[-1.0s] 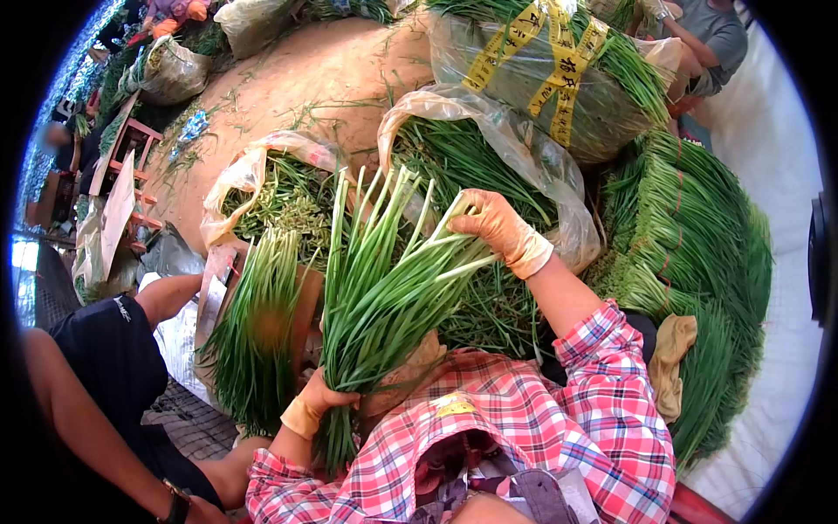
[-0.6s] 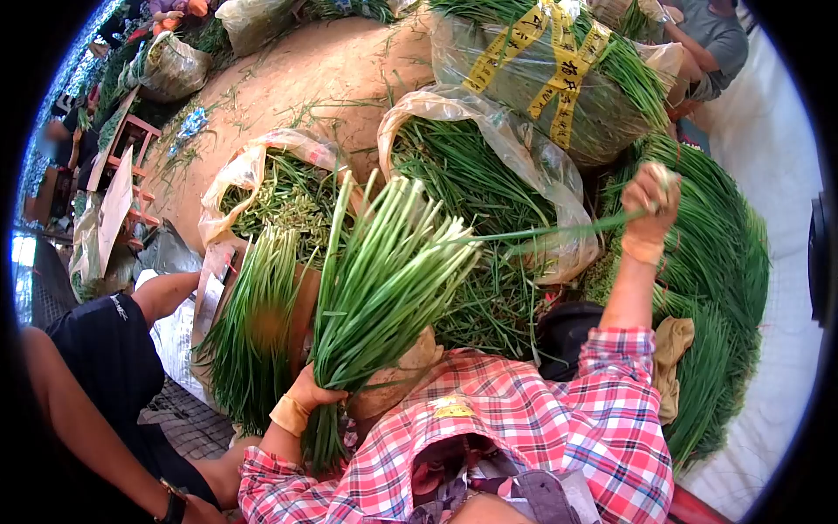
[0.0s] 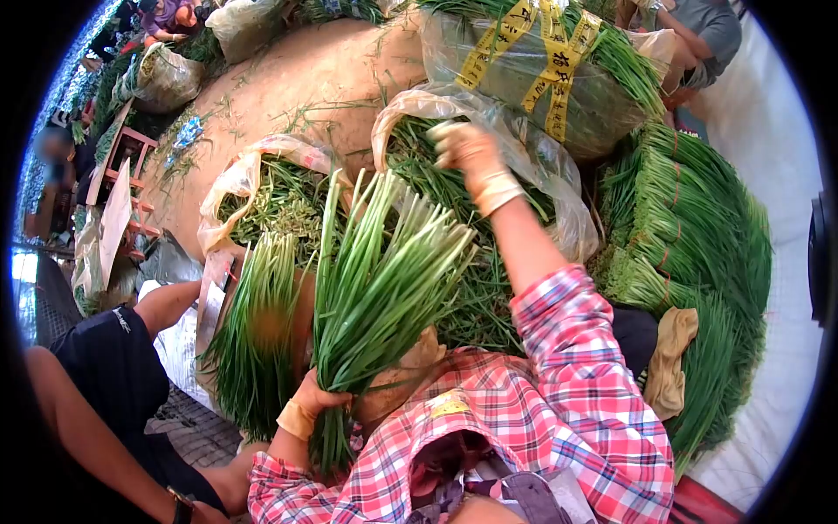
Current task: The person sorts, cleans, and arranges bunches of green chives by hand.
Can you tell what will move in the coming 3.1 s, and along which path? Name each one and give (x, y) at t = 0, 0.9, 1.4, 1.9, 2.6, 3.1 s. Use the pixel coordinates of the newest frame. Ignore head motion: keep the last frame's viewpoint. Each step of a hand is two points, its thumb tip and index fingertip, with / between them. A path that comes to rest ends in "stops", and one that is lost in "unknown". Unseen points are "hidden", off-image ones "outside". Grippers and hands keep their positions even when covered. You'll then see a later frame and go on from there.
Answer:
left hand: (349, 398)/(349, 370) (355, 394)/(360, 364) stops
right hand: (440, 145)/(433, 142) (400, 216)/(416, 206) (408, 218)/(408, 215) (554, 146)/(541, 147) (440, 231)/(452, 204) (446, 212)/(446, 210)

